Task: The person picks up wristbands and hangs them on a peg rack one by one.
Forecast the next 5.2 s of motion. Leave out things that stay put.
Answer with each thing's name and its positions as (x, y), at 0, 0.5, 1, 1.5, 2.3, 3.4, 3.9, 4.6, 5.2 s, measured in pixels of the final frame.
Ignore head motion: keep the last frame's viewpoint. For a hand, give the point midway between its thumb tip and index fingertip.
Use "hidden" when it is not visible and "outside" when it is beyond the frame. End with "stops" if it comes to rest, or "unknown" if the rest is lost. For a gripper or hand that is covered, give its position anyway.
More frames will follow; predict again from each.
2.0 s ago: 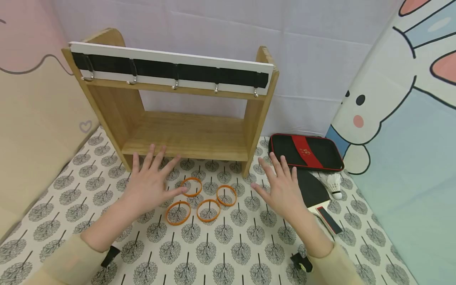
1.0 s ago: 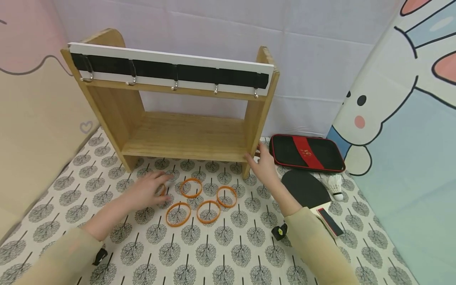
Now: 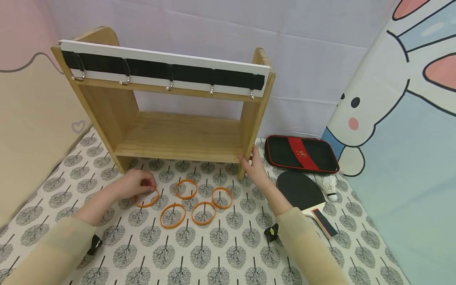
orange wristband: (147, 198) (153, 195) (153, 170) (142, 151) (84, 87) (88, 93) stops
left hand: (153, 189) (154, 185) (148, 159) (128, 139) (60, 75) (118, 133) (161, 166) (173, 200) (171, 206)

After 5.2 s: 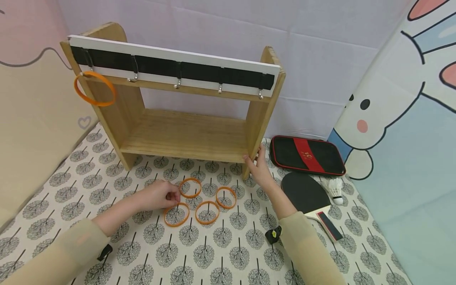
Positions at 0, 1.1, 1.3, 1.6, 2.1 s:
orange wristband: (177, 215) (178, 179) (176, 166) (163, 139) (139, 94)
left hand: (175, 205) (173, 167) (164, 155) (147, 130) (116, 87)

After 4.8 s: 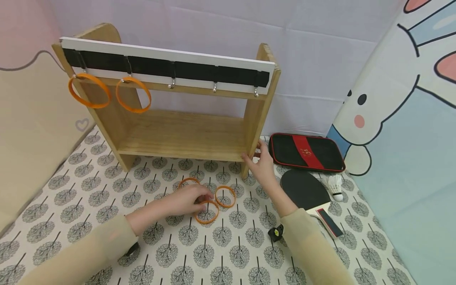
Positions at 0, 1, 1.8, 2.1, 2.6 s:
orange wristband: (207, 212) (206, 213) (205, 191) (202, 177) (184, 160)
left hand: (209, 205) (207, 201) (205, 179) (198, 166) (183, 145)

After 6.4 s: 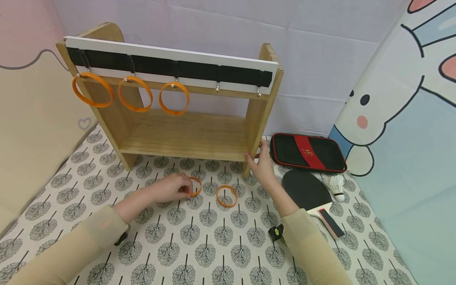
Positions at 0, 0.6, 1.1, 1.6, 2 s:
orange wristband: (191, 187) (192, 184) (191, 180) (196, 174) (206, 155)
left hand: (189, 198) (191, 188) (194, 180) (203, 164) (210, 140)

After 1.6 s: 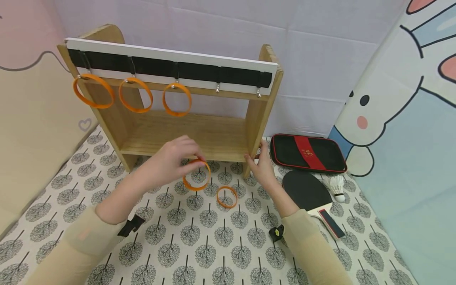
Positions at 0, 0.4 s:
orange wristband: (197, 175) (206, 156)
left hand: (203, 165) (210, 141)

